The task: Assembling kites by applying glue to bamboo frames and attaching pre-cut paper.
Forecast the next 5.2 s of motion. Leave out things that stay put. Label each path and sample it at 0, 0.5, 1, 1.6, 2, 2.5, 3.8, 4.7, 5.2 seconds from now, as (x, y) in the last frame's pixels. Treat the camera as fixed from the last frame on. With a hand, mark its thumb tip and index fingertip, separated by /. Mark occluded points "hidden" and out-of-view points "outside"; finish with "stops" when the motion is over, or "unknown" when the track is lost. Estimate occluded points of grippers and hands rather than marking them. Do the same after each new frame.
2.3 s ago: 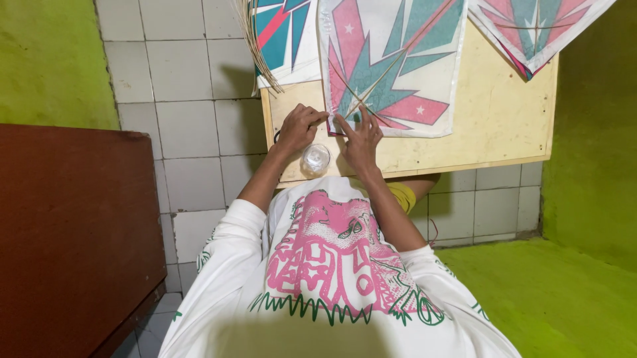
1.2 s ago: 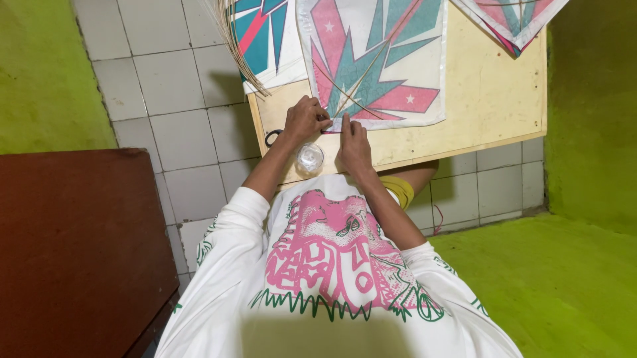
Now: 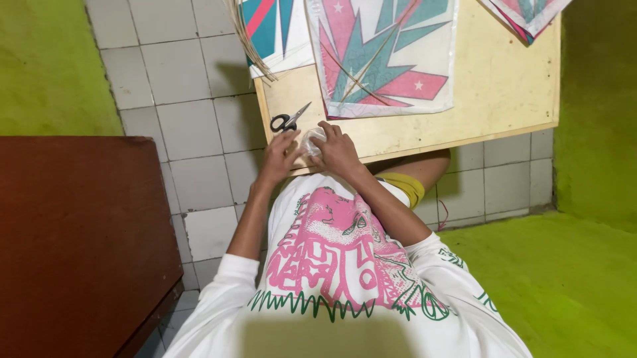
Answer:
left hand: (304, 151)/(300, 131) (308, 151)/(303, 137) (305, 145)/(298, 132) (353, 165)/(358, 152) (350, 141)/(350, 133) (351, 136)/(352, 126) (350, 139)/(347, 129) (350, 146)/(347, 130) (353, 145)/(348, 127)
right hand: (313, 158)/(313, 140) (312, 156)/(314, 141) (314, 160)/(313, 141) (362, 137)/(370, 101) (367, 124)/(357, 102) (354, 124)/(346, 109) (364, 129)/(358, 106) (361, 127)/(363, 108) (359, 133)/(344, 107)

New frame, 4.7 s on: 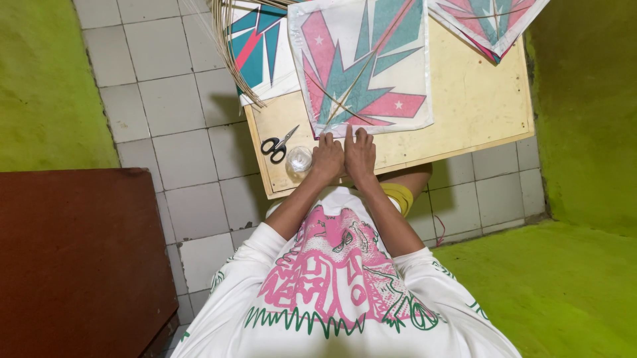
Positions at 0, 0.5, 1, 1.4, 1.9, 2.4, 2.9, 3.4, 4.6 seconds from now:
left hand: (340, 162)/(336, 147) (341, 160)/(336, 144) (338, 160)/(333, 152) (341, 163)/(345, 139) (342, 169)/(338, 151) (342, 165)/(335, 155) (336, 160)/(332, 147) (331, 162)/(335, 146) (350, 154)/(348, 134)
right hand: (349, 143)/(349, 126) (347, 149)/(331, 126) (344, 151)/(348, 126) (360, 158)/(356, 127) (359, 153)/(356, 126) (339, 152)/(345, 127) (354, 155)/(356, 123) (356, 161)/(361, 128) (363, 162)/(353, 128)

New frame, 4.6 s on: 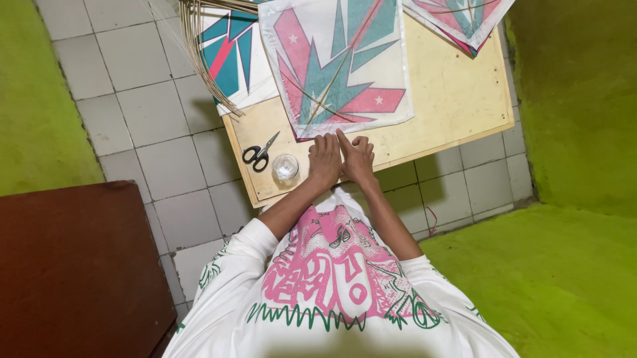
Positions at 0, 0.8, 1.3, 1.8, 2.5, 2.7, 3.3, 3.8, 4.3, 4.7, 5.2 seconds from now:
small clear glue jar: (286, 169) (286, 169) (286, 169) (286, 169) (286, 169) (286, 169) (292, 165) (323, 163) (360, 155) (375, 153) (378, 164)
left hand: (336, 157)/(333, 138) (339, 155)/(336, 136) (336, 154)/(335, 136) (338, 154)/(343, 133) (338, 164)/(334, 138) (335, 171)/(332, 143) (300, 178)/(280, 148) (325, 181)/(316, 143) (369, 171)/(360, 133) (386, 170)/(375, 133) (393, 175)/(377, 143)
right hand: (350, 165)/(338, 132) (359, 156)/(349, 124) (366, 163)/(348, 135) (359, 152)/(349, 130) (354, 149)/(345, 127) (354, 149)/(349, 124) (341, 171)/(331, 152) (331, 184)/(323, 172) (371, 172)/(365, 162) (389, 167)/(382, 157) (395, 173)/(388, 162)

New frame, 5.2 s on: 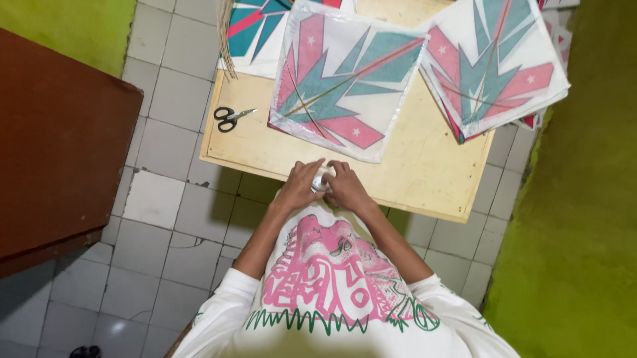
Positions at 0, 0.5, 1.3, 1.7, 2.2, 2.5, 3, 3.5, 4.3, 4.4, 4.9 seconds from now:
small clear glue jar: (320, 182) (279, 149) stops
left hand: (323, 196)/(324, 161) (295, 164)/(263, 133) (323, 175)/(322, 156) (322, 176)/(321, 155) (323, 178)/(320, 157) (319, 176)/(319, 159) (318, 173)/(320, 157) (307, 171)/(305, 152) (332, 171)/(328, 144) stops
right hand: (327, 196)/(326, 183) (327, 168)/(326, 146) (327, 159)/(317, 136) (327, 156)/(318, 134) (329, 154)/(315, 133) (329, 154)/(320, 136) (316, 149)/(310, 131) (283, 165)/(280, 152) (337, 157)/(339, 138) (337, 160)/(337, 142) (339, 166)/(338, 144)

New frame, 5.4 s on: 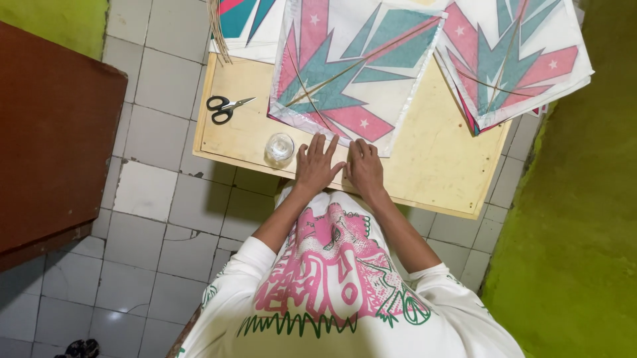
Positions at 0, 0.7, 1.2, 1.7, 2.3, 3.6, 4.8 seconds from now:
small clear glue jar: (280, 150) (280, 150) (280, 150) (280, 150) (280, 150) (280, 150) (309, 138)
left hand: (345, 164)/(337, 136) (344, 161)/(337, 136) (345, 161)/(336, 137) (358, 152)/(338, 140) (358, 149)/(340, 141) (353, 153)/(336, 135) (325, 154)/(304, 118)
right hand: (347, 163)/(349, 143) (355, 162)/(352, 142) (365, 171)/(359, 147) (374, 178)/(367, 151) (383, 181)/(377, 154) (366, 161)/(364, 147) (371, 160)/(372, 148)

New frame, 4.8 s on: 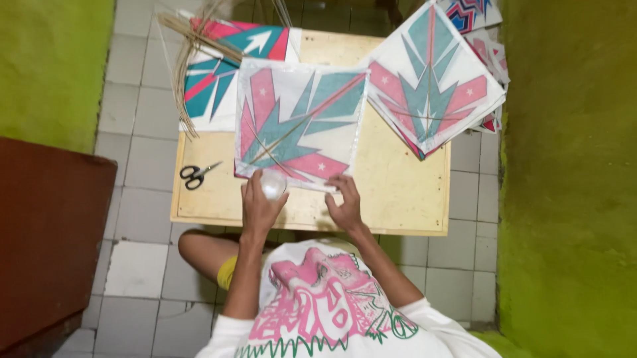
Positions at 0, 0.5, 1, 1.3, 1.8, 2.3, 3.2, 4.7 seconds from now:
small clear glue jar: (272, 185) (312, 173) (314, 175) (319, 176) (295, 183) (269, 198) stops
left hand: (286, 197)/(260, 168) (319, 181)/(308, 152) (323, 183)/(312, 155) (328, 185)/(318, 157) (302, 194)/(286, 164) (289, 206)/(252, 178) (333, 219)/(326, 209) (330, 220)/(324, 207)
right hand: (328, 194)/(326, 184) (304, 197)/(312, 173) (295, 197)/(312, 171) (300, 198)/(315, 173) (363, 173)/(338, 180) (351, 200)/(350, 188) (341, 214)/(335, 190) (339, 205)/(334, 187)

